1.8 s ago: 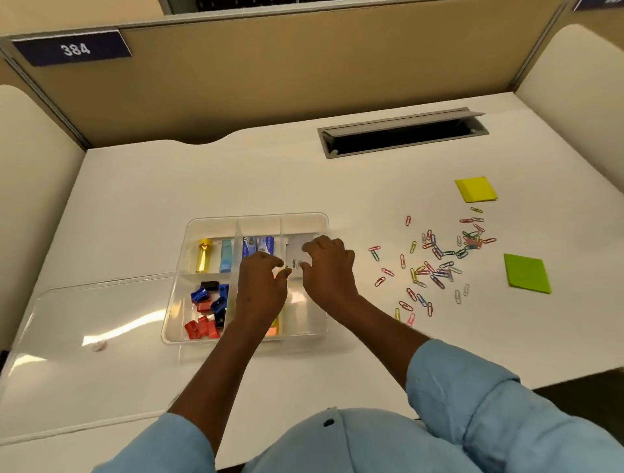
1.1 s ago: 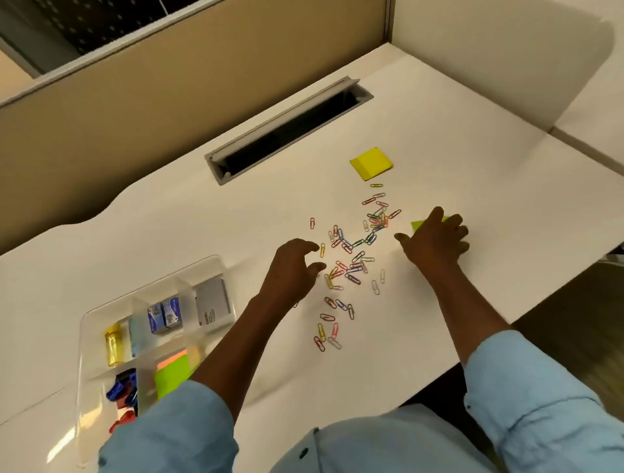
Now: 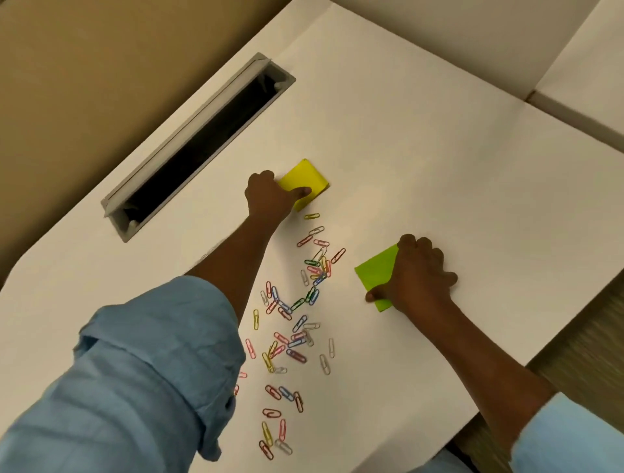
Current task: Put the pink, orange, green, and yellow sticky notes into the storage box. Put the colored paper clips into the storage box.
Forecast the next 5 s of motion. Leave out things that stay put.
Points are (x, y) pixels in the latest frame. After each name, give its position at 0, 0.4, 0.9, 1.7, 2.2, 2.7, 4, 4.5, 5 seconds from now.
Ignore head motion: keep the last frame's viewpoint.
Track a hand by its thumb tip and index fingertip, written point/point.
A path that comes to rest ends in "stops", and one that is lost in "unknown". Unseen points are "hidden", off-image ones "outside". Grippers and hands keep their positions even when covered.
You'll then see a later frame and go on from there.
yellow sticky note pad: (304, 182) (305, 181) (301, 191) (262, 329) (148, 466) outside hidden hidden hidden
green sticky note pad: (381, 275) (381, 273) (373, 254) (303, 328) outside outside outside outside outside
left hand: (308, 187)/(273, 178) (309, 193)/(274, 180) (292, 205)/(269, 194) (261, 324)/(266, 312) (126, 436)/(97, 426) outside outside outside outside
right hand: (364, 299)/(402, 251) (365, 297)/(400, 250) (362, 255)/(386, 237) (305, 296)/(300, 270) (189, 403)/(165, 415) outside outside outside outside

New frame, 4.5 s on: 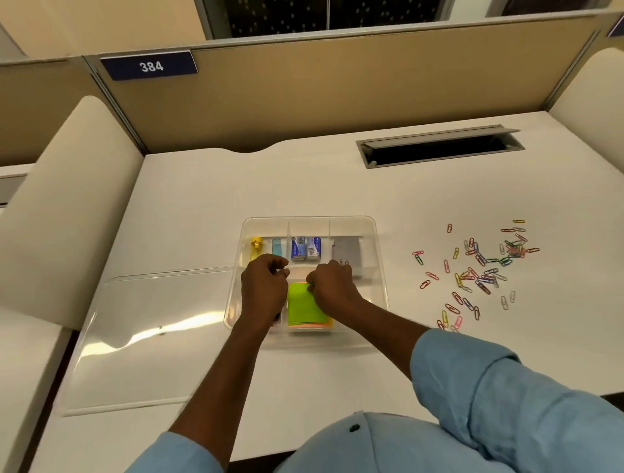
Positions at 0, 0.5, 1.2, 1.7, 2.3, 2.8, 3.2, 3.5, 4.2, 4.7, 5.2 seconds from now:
bunch of colored paper clips: (480, 270) (480, 270) (480, 270) (480, 270) (478, 270) (478, 265) (480, 254) (419, 250) (354, 280) (354, 303) (354, 303)
left hand: (283, 268)/(283, 260) (307, 261)/(314, 255) (461, 322)/(452, 280) (476, 322)/(458, 275) (443, 293)/(437, 286) (440, 289)/(436, 286) (435, 272)/(435, 271) (400, 255)/(406, 252) (348, 274)/(348, 271) (299, 260)/(289, 253) (242, 303)/(230, 288)
right hand: (311, 282)/(310, 283) (330, 269)/(330, 260) (464, 264)/(500, 246) (478, 265)/(506, 232) (484, 276)/(482, 257) (486, 263)/(480, 263) (478, 254)/(479, 251) (417, 254)/(418, 247) (363, 278)/(356, 276) (373, 274)/(375, 259) (381, 277)/(382, 267)

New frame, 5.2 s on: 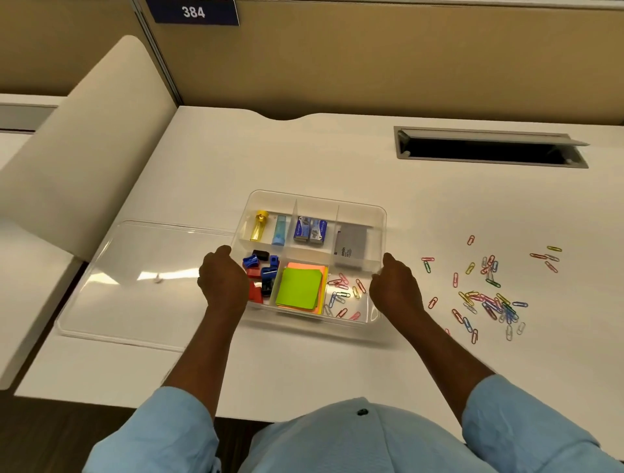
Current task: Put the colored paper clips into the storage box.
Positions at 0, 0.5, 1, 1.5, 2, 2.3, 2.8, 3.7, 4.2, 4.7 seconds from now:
bunch of colored paper clips: (344, 296) (344, 296) (344, 296) (344, 296) (494, 304) (499, 306) (527, 305) (386, 284) (363, 277) (364, 281)
left hand: (233, 271)/(225, 253) (233, 281)/(225, 259) (394, 282)/(394, 272) (470, 363)/(467, 313) (456, 334)/(463, 313) (455, 333)/(458, 319) (458, 315)/(457, 315) (372, 269)/(372, 259) (349, 266)/(351, 262) (435, 242)/(421, 220)
right hand: (379, 276)/(383, 266) (377, 272)/(387, 251) (452, 271)/(470, 259) (495, 314)/(500, 288) (495, 324)/(485, 292) (491, 313)/(483, 302) (518, 300)/(513, 295) (387, 282)/(384, 273) (375, 272)/(365, 268) (451, 237)/(465, 231)

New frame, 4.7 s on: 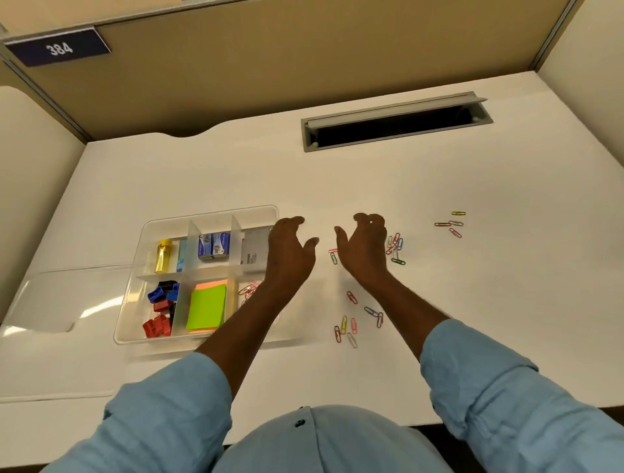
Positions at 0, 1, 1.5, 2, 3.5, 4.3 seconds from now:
bunch of colored paper clips: (249, 292) (397, 250) (396, 263) (399, 258) (251, 294) (256, 306)
left hand: (315, 237)/(300, 217) (371, 268)/(368, 242) (347, 279)/(354, 254) (353, 266)/(354, 268) (238, 292)/(240, 279) (346, 348)/(358, 314)
right hand: (338, 227)/(357, 216) (387, 246)/(384, 229) (398, 271)/(392, 250) (405, 261)/(396, 265) (250, 304)/(246, 290) (403, 290)/(423, 274)

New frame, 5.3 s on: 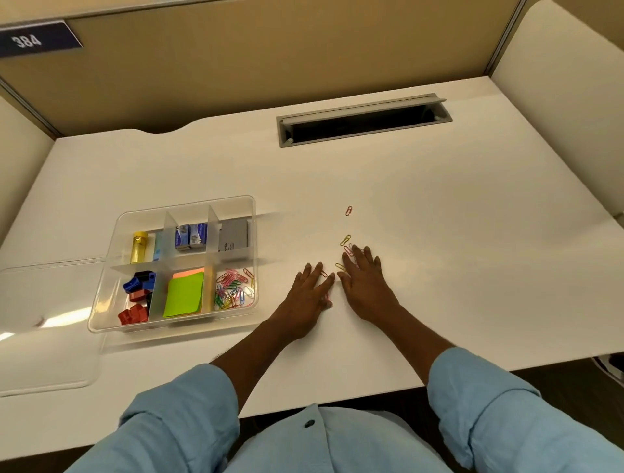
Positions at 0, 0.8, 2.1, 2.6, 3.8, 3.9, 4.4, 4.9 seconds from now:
bunch of colored paper clips: (349, 259) (353, 264) (226, 279) (235, 287) (235, 287) (235, 287) (235, 287) (350, 254)
left hand: (326, 298)/(333, 271) (310, 282)/(318, 285) (214, 274)/(215, 271) (251, 263)/(250, 246) (303, 323)/(337, 301) (302, 322)/(338, 300) (317, 305)/(320, 291) (311, 288)/(311, 288)
right hand: (345, 273)/(346, 252) (362, 265)/(357, 271) (221, 279)/(215, 276) (269, 240)/(280, 225) (334, 251)/(343, 229) (337, 263)/(342, 240) (353, 281)/(342, 257) (360, 255)/(350, 255)

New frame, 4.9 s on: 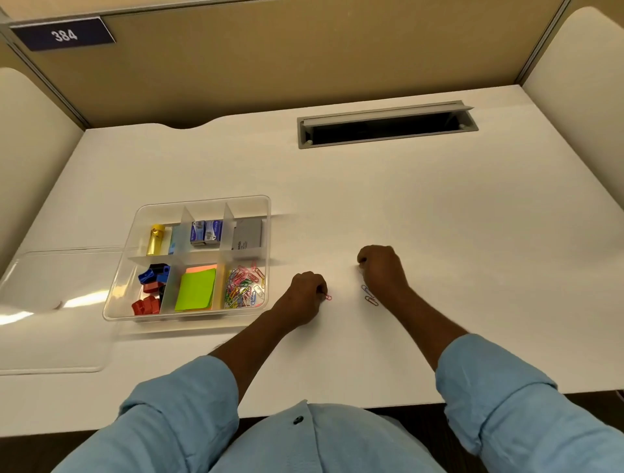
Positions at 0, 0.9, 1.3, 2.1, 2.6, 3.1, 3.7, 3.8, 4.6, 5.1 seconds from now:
bunch of colored paper clips: (363, 261) (355, 257) (268, 264) (363, 291) (363, 291) (371, 294) (373, 298) (374, 297) (373, 279) (336, 267)
left hand: (322, 293)/(321, 293) (310, 274)/(316, 273) (252, 246)/(254, 239) (273, 261)/(275, 250) (323, 302)/(323, 281) (337, 289)/(341, 276) (362, 281)/(359, 281) (362, 282)/(358, 283) (354, 280)/(355, 273) (332, 267)/(334, 262)
right hand: (373, 263)/(363, 263) (354, 255)/(354, 251) (268, 260)/(266, 255) (321, 261)/(317, 249) (384, 295)/(393, 282) (367, 303)/(369, 294) (372, 301)/(373, 301) (372, 301)/(374, 299) (373, 276)/(373, 278) (366, 277)/(372, 269)

